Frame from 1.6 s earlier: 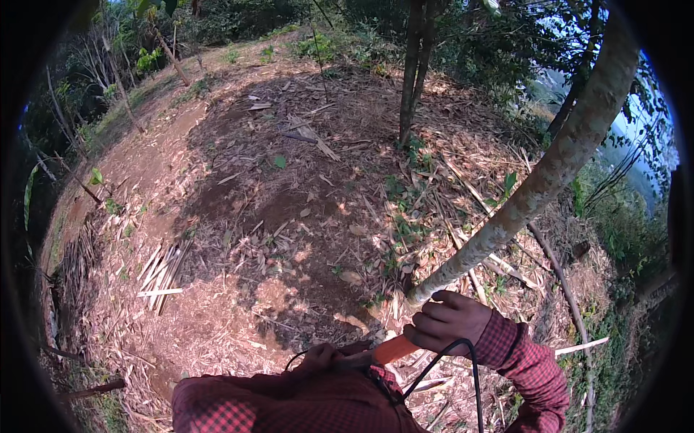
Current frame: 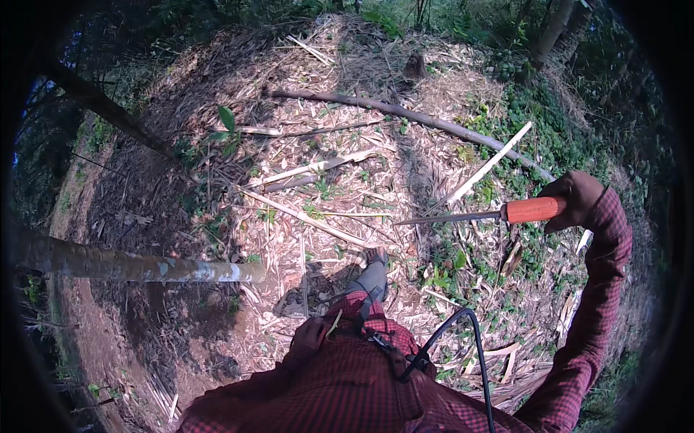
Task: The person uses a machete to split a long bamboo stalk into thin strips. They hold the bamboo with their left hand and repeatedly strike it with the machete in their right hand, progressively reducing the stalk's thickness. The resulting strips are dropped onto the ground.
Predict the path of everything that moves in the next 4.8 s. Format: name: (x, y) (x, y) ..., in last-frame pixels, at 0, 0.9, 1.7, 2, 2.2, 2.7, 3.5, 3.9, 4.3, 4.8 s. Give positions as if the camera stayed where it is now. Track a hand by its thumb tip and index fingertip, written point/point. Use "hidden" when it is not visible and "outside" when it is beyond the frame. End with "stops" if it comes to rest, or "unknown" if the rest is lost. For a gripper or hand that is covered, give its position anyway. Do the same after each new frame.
machete with orange handle: (488, 214) (482, 174) (391, 93) (351, 67) (337, 72) (294, 69) (290, 76) (286, 82) (281, 71) (243, 95)
wide bamboo slat: (252, 130) (252, 130) (252, 130) (252, 130) (252, 130) (252, 130) (242, 134) (240, 130) (222, 104) (178, 155)
left hand: (316, 319)/(327, 328) (343, 216)/(345, 220) (318, 187)/(320, 188) (298, 145)/(298, 146) (293, 133)/(292, 133) (281, 113)/(280, 116) (278, 139)/(267, 144) (274, 131)/(271, 136) (245, 107)/(244, 111) (204, 153)/(202, 158)
right hand: (549, 233)/(541, 206) (488, 201)/(491, 197) (410, 106)/(411, 103) (373, 80)/(374, 79) (354, 81)/(356, 81) (310, 67)/(313, 66) (304, 75)/(306, 77) (303, 79)/(304, 81) (299, 68)/(300, 68) (258, 85)/(256, 87)

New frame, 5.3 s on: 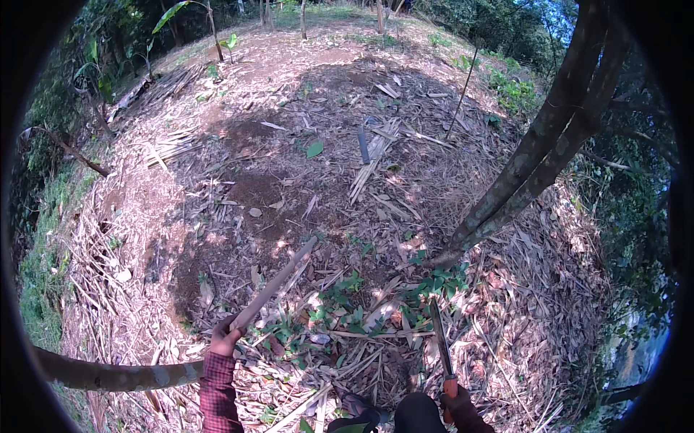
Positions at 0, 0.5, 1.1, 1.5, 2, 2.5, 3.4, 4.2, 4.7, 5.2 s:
machete with orange handle: (445, 355) (403, 262) (322, 135) (280, 108) (276, 109) (283, 106) (287, 135) (277, 146) (277, 167) (281, 165)
wide bamboo slat: (273, 285) (250, 201) (264, 127) (267, 118) (267, 116) (268, 99) (275, 122) (274, 100) (267, 109) (269, 111)
thin bamboo strip: hidden hidden hidden hidden hidden hidden hidden (285, 108) (281, 121) (280, 117)
left hand: (240, 331)/(238, 316) (239, 205)/(234, 199) (257, 124)/(256, 122) (265, 108)/(262, 104) (271, 109)/(268, 103) (271, 89)/(269, 85) (272, 92)/(277, 99) (253, 90)/(256, 94) (237, 92)/(242, 97) (245, 87)/(250, 93)
right hand: (442, 396)/(445, 392) (409, 304)/(412, 299) (325, 162)/(332, 160) (275, 127)/(285, 126) (278, 128)/(288, 127) (287, 124)/(297, 125) (282, 151)/(293, 157) (268, 154)/(272, 163) (271, 180)/(275, 186) (279, 179)/(287, 180)

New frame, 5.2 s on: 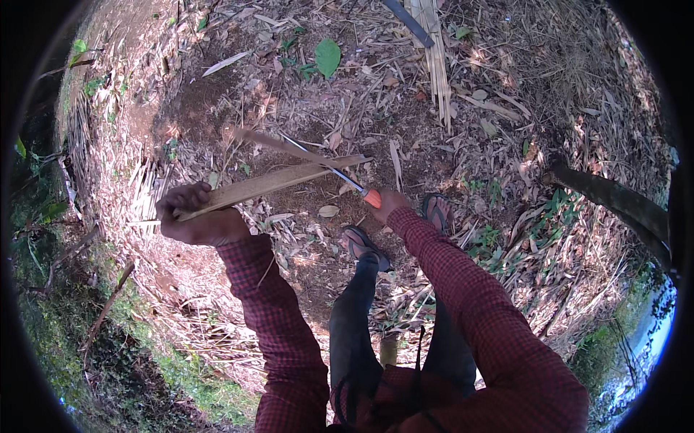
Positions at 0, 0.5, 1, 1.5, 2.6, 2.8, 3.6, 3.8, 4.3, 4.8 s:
machete with orange handle: (339, 174) (320, 176) (363, 175) (366, 173) (377, 168) (382, 166) (383, 137) (327, 159) (267, 155) (303, 114)
wide bamboo slat: (266, 184) (275, 183) (287, 173) (264, 207) (236, 207) (236, 230) (270, 204) (282, 200) (285, 181) (320, 173)
thin bamboo strip: (290, 148) (296, 154) (317, 98) (275, 133) (363, 74) (364, 73) (354, 83) stops
left hand: (157, 210)/(180, 204) (162, 216)/(184, 208) (147, 223)/(184, 205) (160, 244)/(179, 232) (146, 192)/(169, 186) (143, 224)/(163, 217) (181, 204)/(188, 187) (193, 203)/(190, 185) (226, 162)/(214, 155) (256, 140)/(245, 134)
right hand: (367, 213)/(373, 196) (355, 222)/(359, 202) (380, 205)/(386, 201) (387, 199)/(391, 189) (388, 195)/(399, 190) (390, 189)/(400, 183) (394, 195)/(397, 188) (373, 243)/(374, 206) (331, 226)/(342, 178) (367, 259)/(375, 196)

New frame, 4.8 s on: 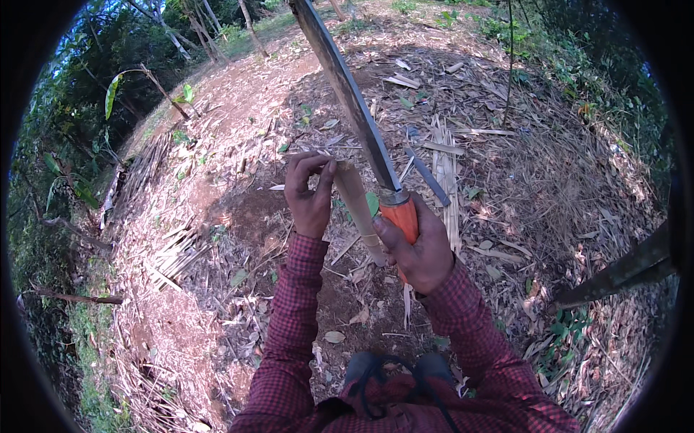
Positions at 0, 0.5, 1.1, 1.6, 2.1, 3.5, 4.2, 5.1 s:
machete with orange handle: (367, 130) (371, 160) (361, 221) (367, 209) (358, 232) (391, 274) (414, 271) (368, 175)
wide bamboo slat: (357, 202) (359, 196) (341, 184) (356, 196) (326, 194) (316, 203) (326, 202) (363, 203)
thin bamboo strip: hidden (371, 171) (353, 172) (357, 167) (355, 176) (379, 172) (455, 179) (455, 179)
left hand: (333, 165)/(329, 161) (333, 151)/(329, 147) (311, 129)/(309, 132) (324, 121)/(324, 138) (279, 140)/(282, 154) (246, 145)/(251, 156) (269, 140)/(275, 153) (349, 179)/(340, 167)
right hand: (377, 223)/(387, 206) (407, 207)/(417, 184) (375, 257)/(383, 249) (386, 243)/(389, 228) (367, 271)/(376, 265) (393, 299)/(393, 301) (411, 293)/(414, 296) (379, 250)/(385, 228)

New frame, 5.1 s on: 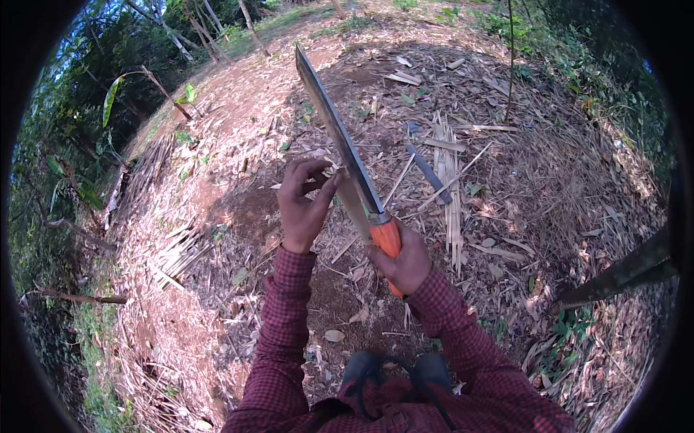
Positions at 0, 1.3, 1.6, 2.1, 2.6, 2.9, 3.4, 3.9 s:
machete with orange handle: (358, 173) (355, 160) (361, 167) (360, 209) (371, 197) (366, 190) (357, 246) (350, 248)
wide bamboo slat: (352, 201) (356, 192) (360, 198) (348, 208) (354, 187) (354, 188) (319, 202) (316, 216)
thin bamboo strip: hidden hidden hidden (352, 172) (371, 169) (362, 160) (394, 174) (334, 192)
left hand: (338, 178)/(329, 166) (348, 168)/(338, 160) (293, 56)/(283, 28) (355, 140)/(363, 129) (327, 129)/(336, 131) (341, 118)/(340, 128) (264, 146)/(268, 158) (243, 165)/(247, 177)
right hand: (369, 250)/(376, 227) (362, 238)/(371, 219) (365, 247)/(375, 227) (376, 264)/(386, 248) (404, 234)/(409, 216) (375, 238)/(382, 227) (358, 278)/(363, 273) (366, 281)/(372, 273)

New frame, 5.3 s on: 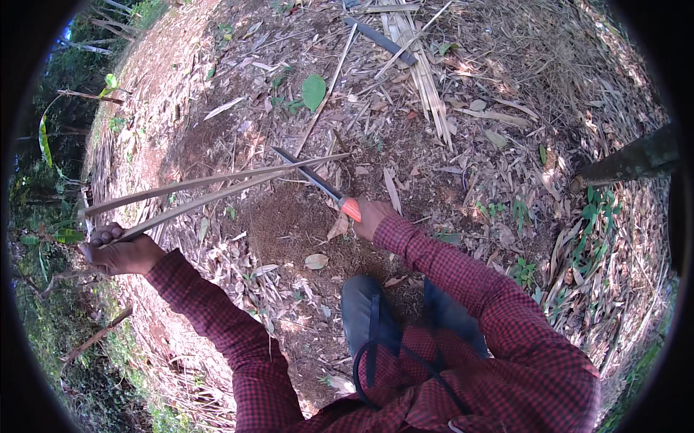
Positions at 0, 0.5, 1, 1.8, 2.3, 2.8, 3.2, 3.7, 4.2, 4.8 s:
machete with orange handle: (322, 185) (372, 166) (392, 162) (209, 211) (197, 236) (263, 139) (308, 142) (262, 144) (293, 148) (298, 155)
wide bamboo slat: (217, 196) (231, 203) (195, 197) (306, 248) (288, 235) (289, 222) (245, 184) (217, 159) (227, 160) (244, 161)
thin bamboo strip: (206, 182) (391, 64) (474, 165) stops
thin bamboo strip: hidden hidden hidden hidden hidden hidden (263, 84) (216, 108) (232, 73) (228, 114)
left hand: (79, 244)/(99, 247) (92, 270)/(100, 263) (62, 223)/(80, 180) (233, 223)/(170, 190) (192, 209)/(158, 180) (187, 173)/(155, 144) (136, 125)/(123, 114) (89, 130)/(87, 150) (88, 159)/(91, 172) (89, 178)/(90, 173)
right hand: (361, 222)/(364, 205) (388, 197)/(394, 191) (403, 210)/(408, 195) (418, 384)/(424, 274) (381, 392)/(374, 284) (352, 273)/(370, 192) (349, 205)/(357, 178) (319, 206)/(325, 178) (318, 206)/(323, 193) (332, 200)/(338, 181)

